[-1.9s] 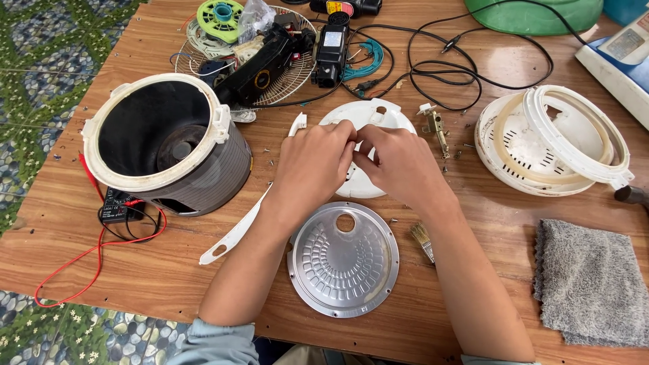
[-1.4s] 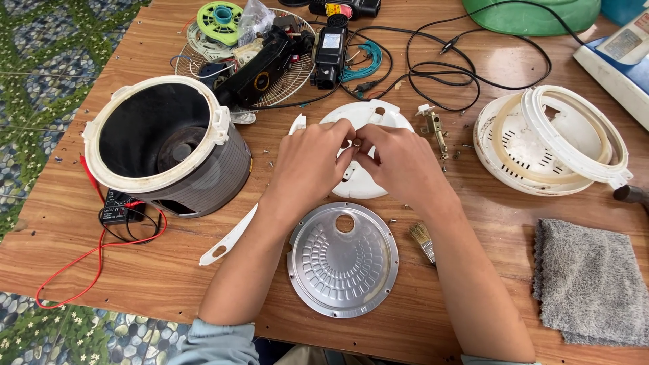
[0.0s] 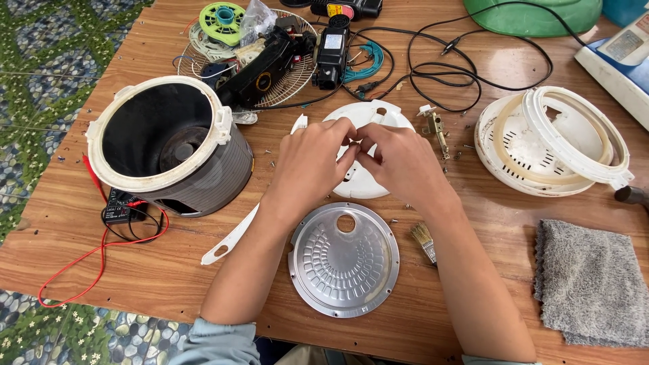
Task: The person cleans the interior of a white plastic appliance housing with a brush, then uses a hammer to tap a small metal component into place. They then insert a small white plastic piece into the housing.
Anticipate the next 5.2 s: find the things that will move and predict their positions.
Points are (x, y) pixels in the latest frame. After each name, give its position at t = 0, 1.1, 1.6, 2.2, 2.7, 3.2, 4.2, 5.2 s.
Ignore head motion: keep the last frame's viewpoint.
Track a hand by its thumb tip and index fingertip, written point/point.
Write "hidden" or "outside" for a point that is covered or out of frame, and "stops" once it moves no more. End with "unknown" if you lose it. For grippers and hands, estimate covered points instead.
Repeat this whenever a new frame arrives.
right hand: (364, 156)/(358, 144) (368, 150)/(361, 145) (366, 149)/(364, 147) stops

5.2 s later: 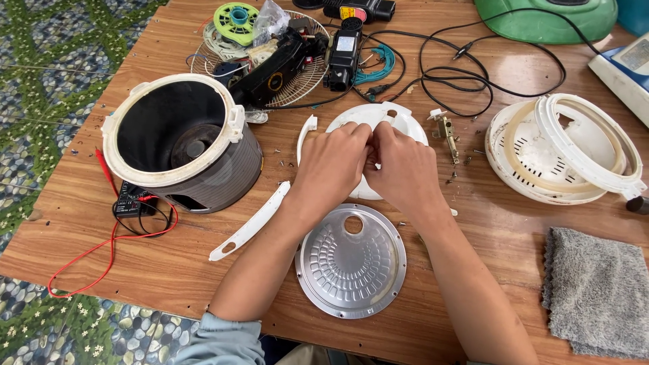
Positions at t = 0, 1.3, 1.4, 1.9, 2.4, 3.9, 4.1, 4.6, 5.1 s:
left hand: (361, 148)/(364, 145) (359, 140)/(359, 141) (359, 141)/(360, 141) (357, 142)/(358, 142) (354, 144)/(355, 143) (342, 153)/(358, 146) (343, 154)/(359, 146) (341, 152)/(358, 142) (348, 143)/(355, 140)

